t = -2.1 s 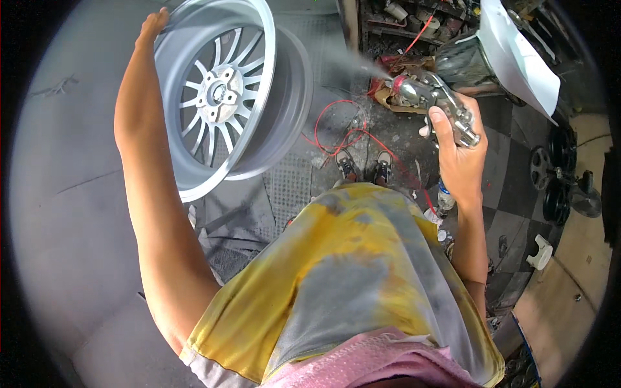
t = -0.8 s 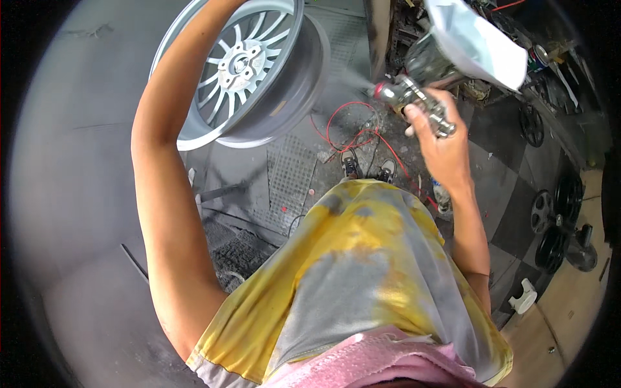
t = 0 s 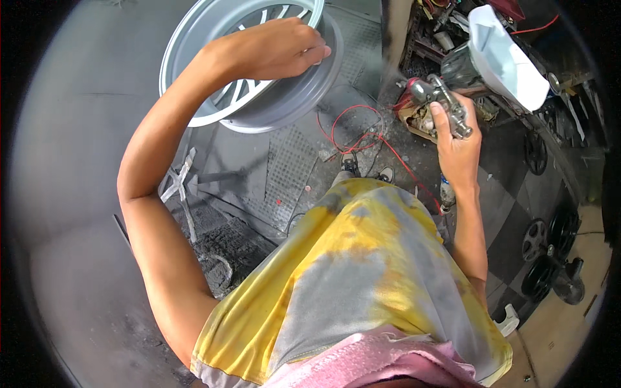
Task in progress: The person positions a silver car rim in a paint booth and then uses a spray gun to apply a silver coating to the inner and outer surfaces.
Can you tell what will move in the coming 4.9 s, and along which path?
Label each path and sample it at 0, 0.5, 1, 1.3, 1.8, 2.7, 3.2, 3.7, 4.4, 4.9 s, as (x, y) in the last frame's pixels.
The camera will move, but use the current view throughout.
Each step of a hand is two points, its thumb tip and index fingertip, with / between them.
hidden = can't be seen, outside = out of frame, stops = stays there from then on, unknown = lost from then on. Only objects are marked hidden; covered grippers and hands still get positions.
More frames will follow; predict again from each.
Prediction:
silver car rim: (252, 53) (252, 56) (252, 56) (252, 56) (252, 56) (252, 56) (252, 56) (252, 56) (239, 56) (174, 42)
spray gun with paper-covered cup: (441, 95) (424, 106) (336, 107) (171, 263) (195, 305) (214, 325) (210, 329) stops
red air hose: (383, 139) (382, 139) (374, 135) (317, 171) (308, 271) (304, 279) (277, 168) stops
left hand: (320, 51)/(310, 54) (318, 174)/(312, 170) (389, 206)/(387, 184) (323, 221)/(312, 205) (230, 297)/(235, 300) (240, 323)/(245, 324) (227, 284)/(231, 286) (327, 107)/(359, 126) (287, 75)/(295, 82) (322, 93)/(343, 89)
right hand: (435, 105)/(442, 96) (411, 124)/(413, 113) (385, 99)/(390, 79) (224, 208)/(225, 174) (256, 277)/(246, 266) (279, 251)/(275, 241) (325, 190)/(323, 179) outside (197, 1)/outside unknown

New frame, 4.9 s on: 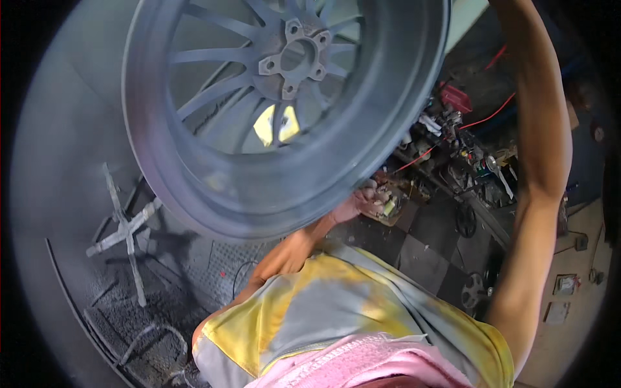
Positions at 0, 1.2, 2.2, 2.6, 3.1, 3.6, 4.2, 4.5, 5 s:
silver car rim: (289, 82) (280, 136) (270, 129) stops
spray gun with paper-covered cup: outside outside outside outside outside (174, 384) (292, 219) (375, 182) (330, 183)
red air hose: (264, 244) (264, 244) (264, 244) (264, 244) (264, 244) (266, 291) (269, 235) (333, 237) (287, 229)
left hand: (350, 182)/(370, 182) (187, 185)/(197, 184) (225, 245)/(238, 249) (223, 347)/(228, 344) outside (185, 374)/(183, 376) (321, 232)/(296, 221) (340, 216)/(337, 212) (265, 196)/(264, 195)

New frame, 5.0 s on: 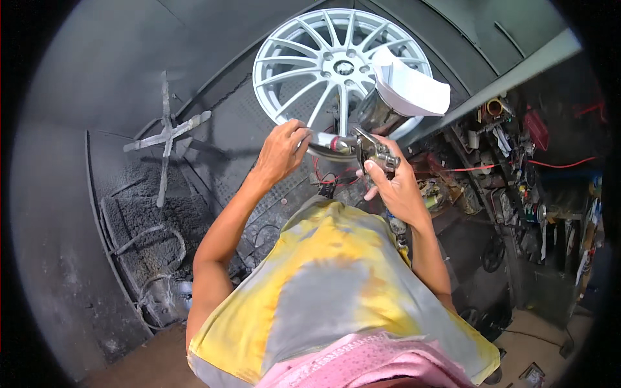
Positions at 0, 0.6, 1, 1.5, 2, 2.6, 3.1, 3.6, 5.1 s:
silver car rim: (343, 76) (343, 76) (345, 77) (336, 80) (326, 78) (321, 87) (320, 87) (320, 88) (303, 98)
spray gun with paper-covered cup: (367, 145) (374, 48) (358, 40) (436, 114) (399, 231) (369, 229) (411, 232) (364, 258) (342, 255)
red air hose: (325, 180) (324, 151) (330, 160) (328, 144) (339, 174) (330, 177) (360, 189) (334, 180) (345, 193)
left hand: (308, 138)/(307, 137) (332, 85)/(331, 82) (327, 74)/(325, 50) (365, 29)/(344, 15) (414, 92)/(411, 71) (377, 117)/(381, 107) (376, 121)/(380, 111) (375, 123)/(379, 113) (305, 135)/(290, 130)
right hand: (370, 163)/(369, 142) (378, 75)/(385, 64) (361, 88)/(370, 76) (407, 151)/(422, 138) (376, 223)/(390, 213) (359, 218)/(370, 211) (402, 220)/(413, 214) (355, 240)/(366, 230) (345, 244)/(356, 236)

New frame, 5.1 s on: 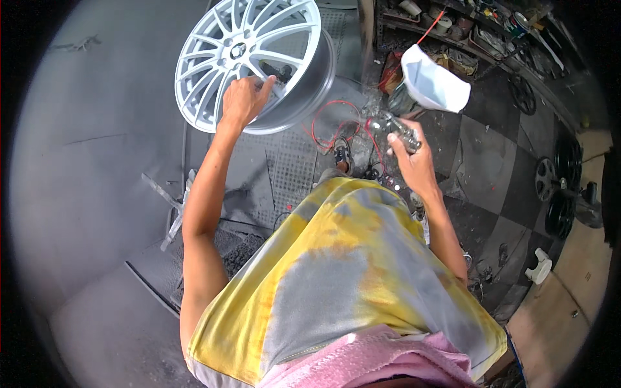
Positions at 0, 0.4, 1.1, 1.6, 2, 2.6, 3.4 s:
spray gun with paper-covered cup: (395, 126) (422, 108) (421, 105) (414, 105) (396, 130) (411, 113) (419, 106)
red air hose: (361, 126) (369, 128) (375, 121) (371, 120) (358, 118) (362, 127) (372, 124)
left hand: (274, 79)/(260, 90) (250, 93)/(237, 105) (225, 99)/(211, 105) (210, 100)/(192, 100) (199, 99)/(184, 99) (205, 75)/(195, 80) (238, 82)/(225, 87)
right hand: (392, 137)/(396, 124) (417, 120)/(422, 107) (418, 117)/(422, 103) (410, 116)/(415, 104) (395, 141)/(397, 126) (405, 125)/(412, 113) (414, 117)/(417, 103)

